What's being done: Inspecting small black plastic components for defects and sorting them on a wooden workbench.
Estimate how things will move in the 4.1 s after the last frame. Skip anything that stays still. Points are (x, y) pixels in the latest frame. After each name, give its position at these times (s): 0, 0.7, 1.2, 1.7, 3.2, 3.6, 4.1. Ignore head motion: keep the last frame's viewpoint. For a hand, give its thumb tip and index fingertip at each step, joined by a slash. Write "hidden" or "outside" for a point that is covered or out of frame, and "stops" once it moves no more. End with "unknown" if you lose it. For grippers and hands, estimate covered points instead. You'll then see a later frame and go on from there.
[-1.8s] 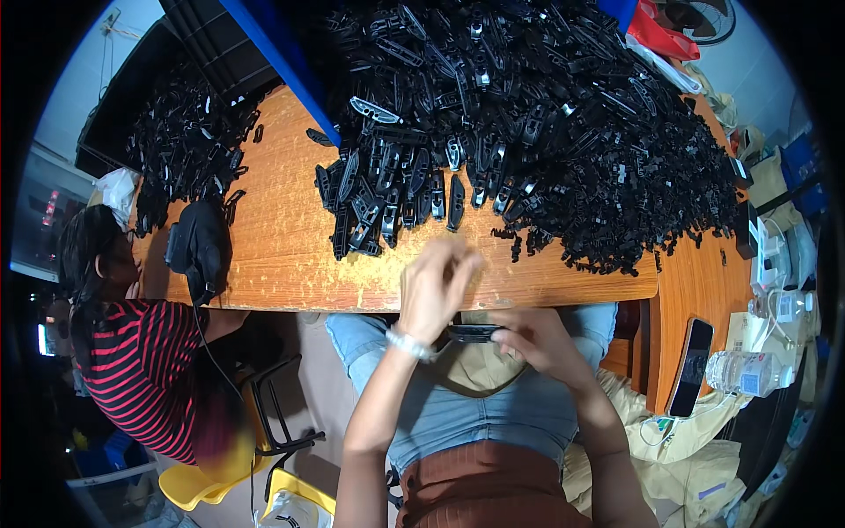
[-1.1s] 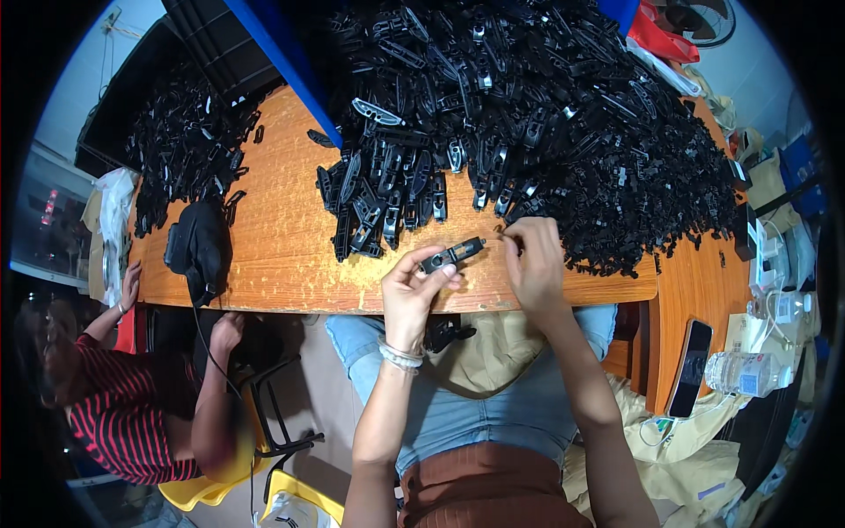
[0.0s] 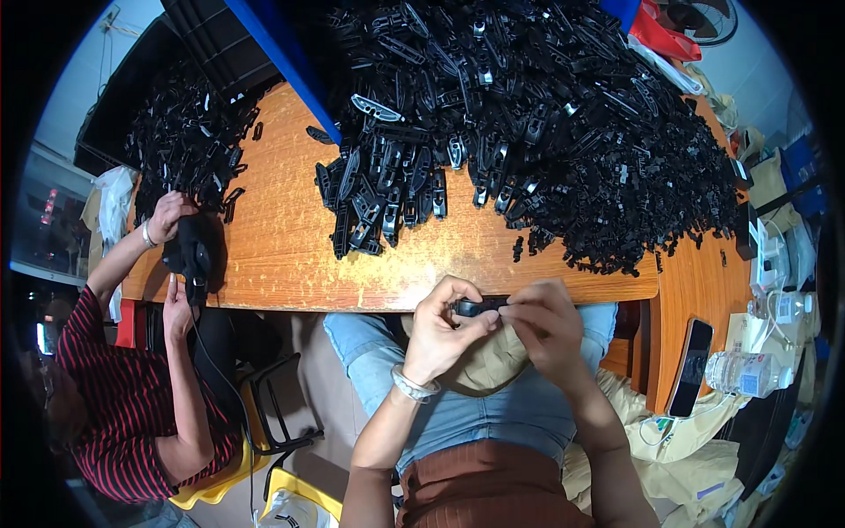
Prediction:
black oblong plastic housing: (440, 194) (454, 194) (462, 274) (472, 298) hidden hidden hidden
black oblong plastic housing: hidden hidden hidden hidden (481, 293) (480, 299) (486, 341)
left hand: (493, 315)/(480, 299) (454, 204)/(436, 203) (456, 284)/(452, 269) (479, 309)/(476, 290) (487, 301)/(485, 280) (486, 307)/(484, 289) (433, 295)/(431, 274)
right hand: (513, 315)/(505, 305) (525, 248)/(526, 240) (517, 269)/(507, 256) (504, 296)/(501, 281) (515, 290)/(511, 284) (508, 300)/(509, 286) (506, 339)/(498, 324)

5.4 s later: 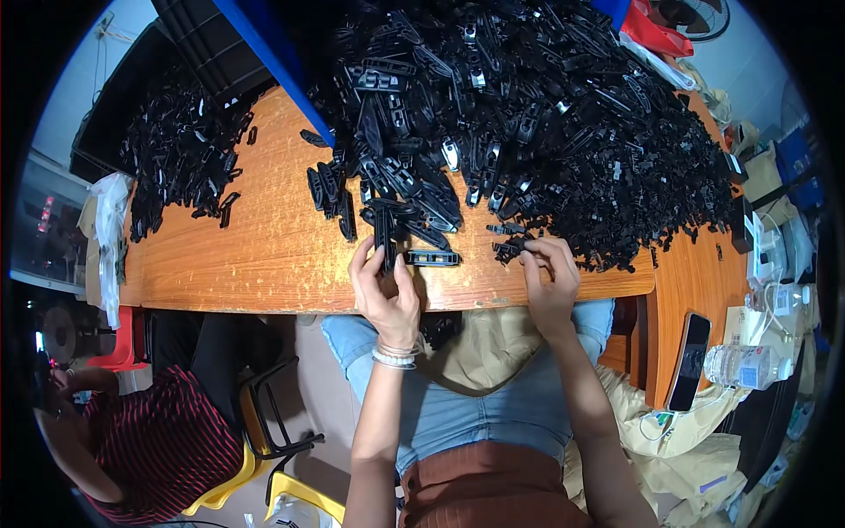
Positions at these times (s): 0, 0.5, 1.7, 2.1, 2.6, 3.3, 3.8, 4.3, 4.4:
black oblong plastic housing: (385, 240) (391, 248) (427, 309) (437, 316) (467, 353) hidden hidden hidden hidden
black oblong plastic housing: (433, 257) (433, 257) (433, 257) (433, 257) (433, 257) (434, 275) (462, 308) (462, 314) (465, 315)
small black plastic clip: (519, 247) (436, 283) hidden hidden hidden hidden hidden hidden hidden
left hand: (398, 260)/(387, 250) (396, 269)/(387, 275) (439, 316)/(437, 297) (450, 319)/(450, 303) (451, 313)/(453, 300) (444, 282)/(430, 267) (471, 317)/(466, 295) (470, 323)/(467, 301) (471, 323)/(468, 302)
right hand: (528, 255)/(529, 249) (453, 287)/(453, 283) (457, 307)/(451, 300) (467, 315)/(461, 307) (492, 341)/(483, 339) (519, 226)/(523, 221) (491, 304)/(486, 291) (491, 309)/(496, 306) (490, 311)/(497, 308)

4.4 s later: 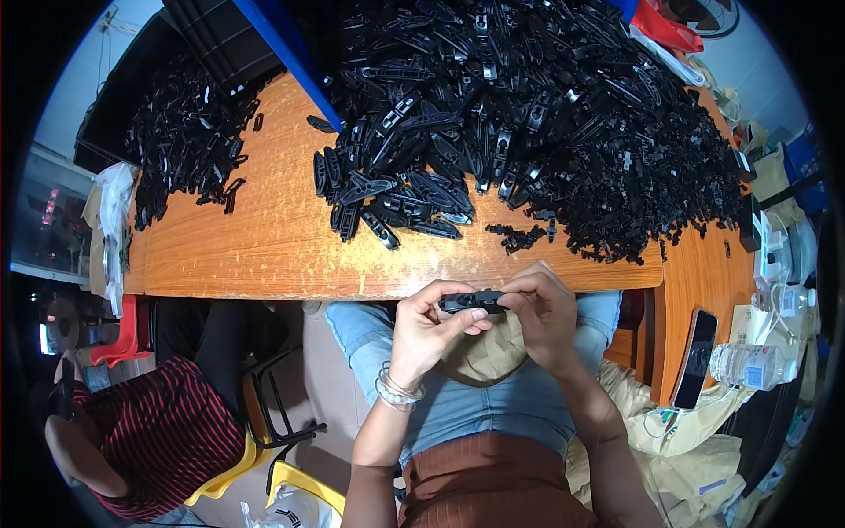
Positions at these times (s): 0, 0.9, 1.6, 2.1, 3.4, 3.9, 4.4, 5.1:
black oblong plastic housing: hidden hidden hidden (390, 237) (473, 324) hidden hidden hidden
black oblong plastic housing: (380, 228) (380, 228) (380, 228) (380, 228) (380, 228) (384, 236) (459, 287) (472, 305)
left hand: (478, 311)/(475, 290) (472, 313)/(473, 295) (393, 230)/(392, 208) (374, 227)/(372, 226) (457, 313)/(455, 301) (373, 247)/(372, 225) (471, 298)/(450, 260) (474, 314)/(474, 301)
right hand: (497, 298)/(504, 296) (495, 306)/(494, 295) (497, 246)/(495, 238) (520, 209)/(513, 198) (493, 319)/(489, 307) (547, 216)/(549, 214) (526, 252)/(526, 251) (494, 315)/(486, 294)

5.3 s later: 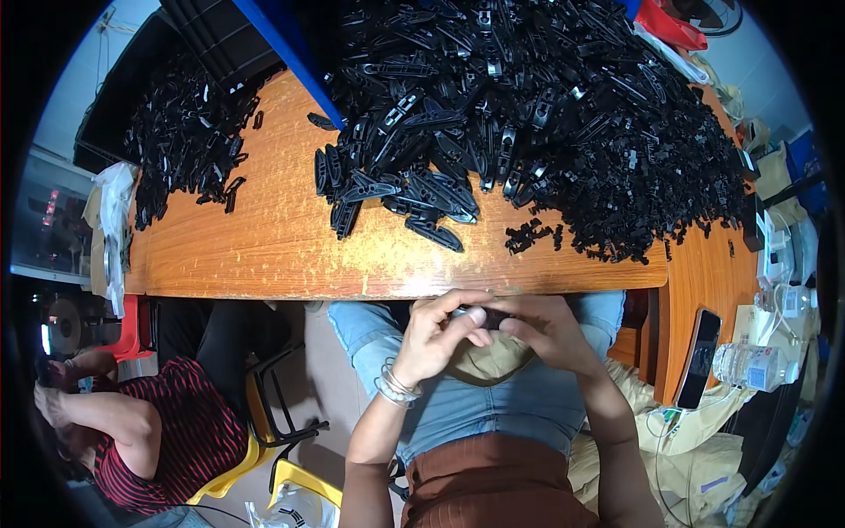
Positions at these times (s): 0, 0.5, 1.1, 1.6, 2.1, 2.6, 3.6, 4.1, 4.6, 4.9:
black oblong plastic housing: (433, 234) (414, 247) (475, 299) (481, 307) hidden hidden hidden hidden hidden hidden
black oblong plastic housing: (412, 209) (412, 209) (412, 209) (412, 209) (432, 240) (474, 291) hidden hidden hidden hidden
black oblong plastic housing: hidden hidden hidden hidden hidden hidden hidden (461, 240) (481, 297) (475, 297)
small black plastic clip: hidden hidden (526, 221) (526, 221) (524, 218) (486, 285) hidden hidden hidden hidden
small black plastic clip: hidden hidden hidden hidden hidden hidden (516, 233) (517, 245) (485, 290) hidden
left hand: (473, 308)/(485, 302) (423, 261)/(410, 252) (478, 311)/(477, 287) (466, 301)/(473, 288) (427, 254)/(416, 245) (484, 304)/(481, 281) (430, 209)/(433, 179) (448, 247)/(448, 232) (486, 304)/(484, 273) (485, 306)/(483, 287)
right hand: (503, 329)/(491, 308) (555, 231)/(554, 226) (507, 293)/(507, 287) (498, 320)/(488, 302) (538, 214)/(538, 209) (502, 288)/(499, 280) (524, 239)/(533, 236) (525, 258)/(530, 256) (506, 290)/(500, 275) (510, 300)/(500, 288)

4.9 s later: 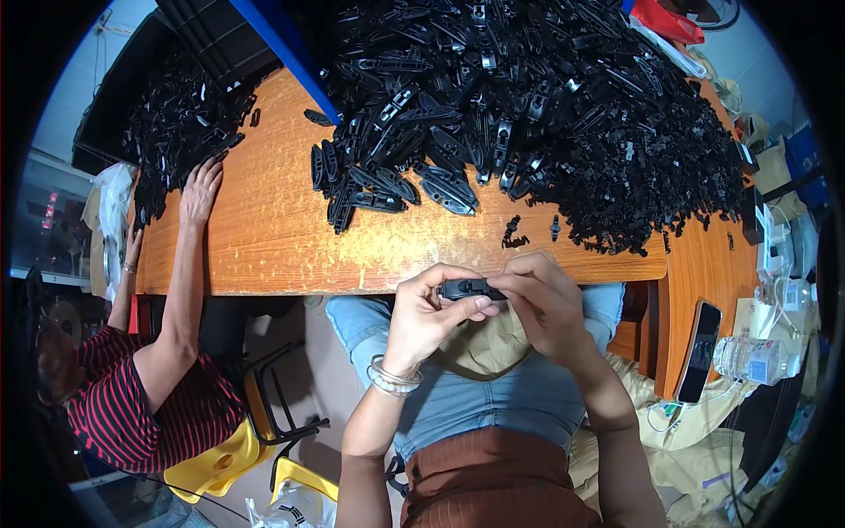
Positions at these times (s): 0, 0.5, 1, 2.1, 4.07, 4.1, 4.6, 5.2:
black oblong plastic housing: (378, 202) (378, 202) (398, 214) (476, 285) hidden hidden hidden hidden
black oblong plastic housing: hidden hidden hidden hidden (449, 218) (449, 218) (461, 217) (475, 277)
small black plastic clip: hidden hidden hidden (554, 228) (554, 228) (554, 228) (529, 246) (492, 271)
left hand: (482, 299)/(480, 280) (461, 286)/(468, 279) (390, 230)/(386, 211) (478, 296)/(472, 279) (471, 284)/(471, 269) (470, 285)/(472, 271) (450, 234)/(445, 214) (479, 286)/(476, 266)
right hand: (507, 292)/(496, 279) (497, 310)/(488, 295) (524, 241)/(525, 232) (494, 298)/(492, 277) (491, 282)/(487, 266) (491, 283)/(487, 265) (552, 226)/(554, 223) (513, 272)/(505, 258)

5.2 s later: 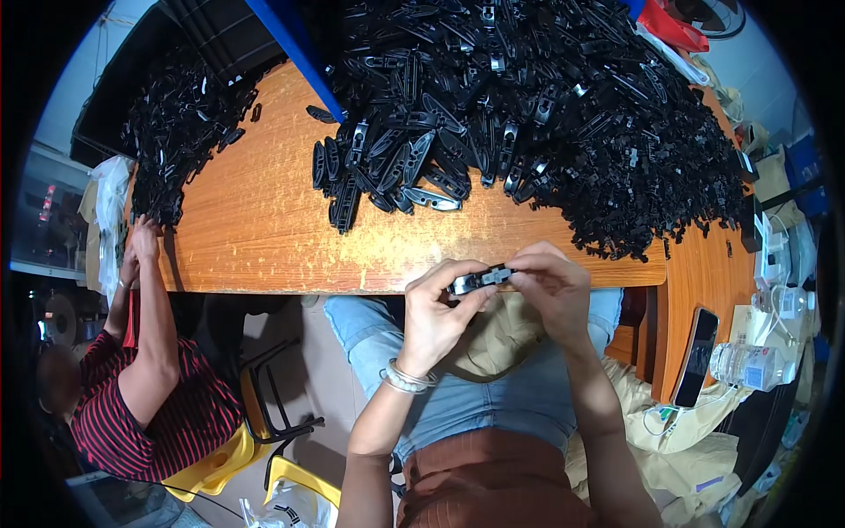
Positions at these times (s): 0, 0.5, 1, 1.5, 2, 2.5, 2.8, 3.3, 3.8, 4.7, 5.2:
black oblong plastic housing: (432, 199) (432, 199) (432, 199) (440, 202) (444, 234) (470, 277) (480, 286) (477, 287) (468, 313) hidden hidden
black oblong plastic housing: hidden hidden hidden hidden (421, 204) (421, 204) (421, 204) (421, 204) (421, 204) (490, 281) (486, 286)
small black plastic clip: hidden hidden hidden hidden (509, 235) (509, 235) (509, 235) (509, 235) (509, 235) (492, 276) hidden
left hand: (481, 289)/(479, 269) (490, 297)/(489, 273) (483, 304)/(486, 285) (425, 212)/(426, 190) (457, 245)/(438, 232) (484, 288)/(483, 268) (490, 297)/(489, 276) (487, 293)/(489, 276) (453, 245)/(443, 244) (490, 290)/(483, 257) (486, 297)/(486, 280)
right hand: (516, 275)/(509, 262) (515, 283)/(513, 275) (501, 303)/(497, 282) (551, 207)/(554, 191) (528, 232)/(534, 222) (498, 275)/(493, 267) (503, 272)/(502, 275) (503, 278)/(508, 276) (498, 296)/(495, 292) (510, 279)/(507, 266) (506, 295)/(505, 275)

